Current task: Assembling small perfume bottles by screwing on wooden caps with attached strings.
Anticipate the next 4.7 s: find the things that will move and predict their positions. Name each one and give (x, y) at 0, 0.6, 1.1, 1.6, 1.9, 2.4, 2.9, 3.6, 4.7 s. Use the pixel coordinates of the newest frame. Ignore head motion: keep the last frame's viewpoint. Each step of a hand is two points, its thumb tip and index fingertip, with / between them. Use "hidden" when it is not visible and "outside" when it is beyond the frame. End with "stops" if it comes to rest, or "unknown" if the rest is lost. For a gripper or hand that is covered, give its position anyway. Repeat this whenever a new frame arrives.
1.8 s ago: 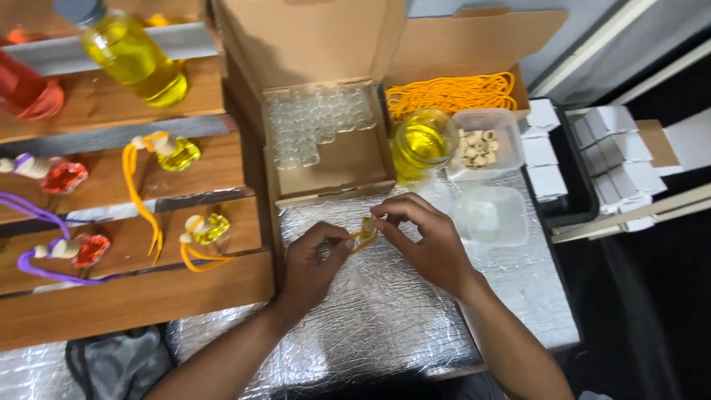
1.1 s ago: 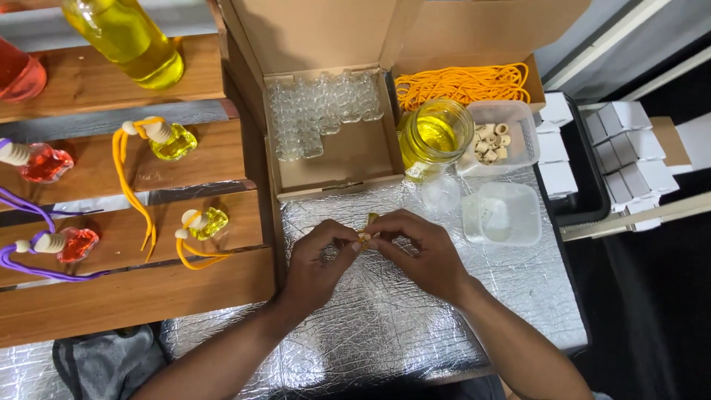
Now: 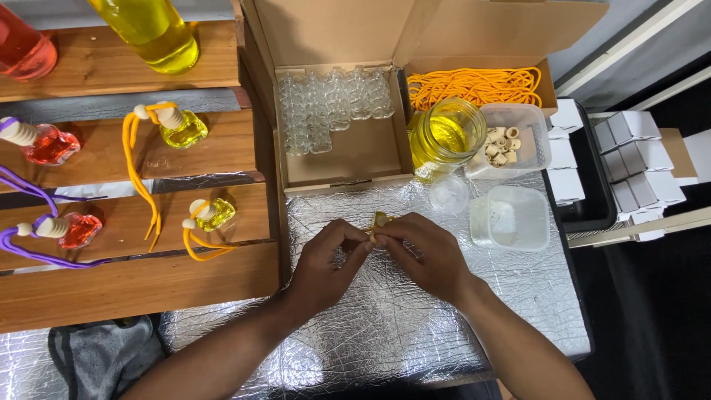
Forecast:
small yellow perfume bottle with wooden cap and orange string: (379, 222) (382, 221) (382, 223) (384, 225) (385, 225) (383, 226) (379, 231) (367, 233) (362, 231)
left hand: (370, 244)/(370, 245) (373, 246)/(378, 232) (378, 247)/(380, 240) (381, 249)/(382, 239) (383, 247)/(384, 239) (381, 248)/(376, 220) (374, 243)/(382, 219) (377, 243)/(375, 224) (366, 237)/(368, 225)
right hand: (382, 238)/(376, 232) (379, 240)/(372, 236) (391, 236)/(385, 233) (428, 224)/(424, 217) (474, 214)/(468, 209) (487, 233)/(468, 241) (384, 248)/(388, 245) (396, 240)/(387, 243) (387, 240)/(380, 244)

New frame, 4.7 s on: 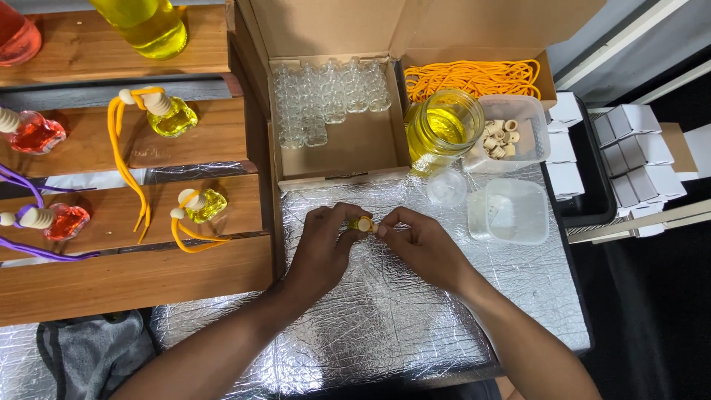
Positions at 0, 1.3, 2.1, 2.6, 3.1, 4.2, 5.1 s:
small yellow perfume bottle with wooden cap and orange string: (359, 224) (359, 225) (368, 228) (372, 221) (366, 223) (371, 216) (377, 206)
left hand: (362, 230)/(364, 218) (360, 230)/(369, 223) (360, 230)/(373, 217) (355, 219)/(358, 220) (351, 222)/(354, 228) (344, 222)/(347, 203) (359, 241)/(364, 227)
right hand: (384, 233)/(377, 238) (382, 234)/(379, 233) (383, 228)/(363, 221) (378, 232)/(372, 211) (368, 233)/(365, 215) (376, 224)/(370, 209) (382, 216)/(382, 204)

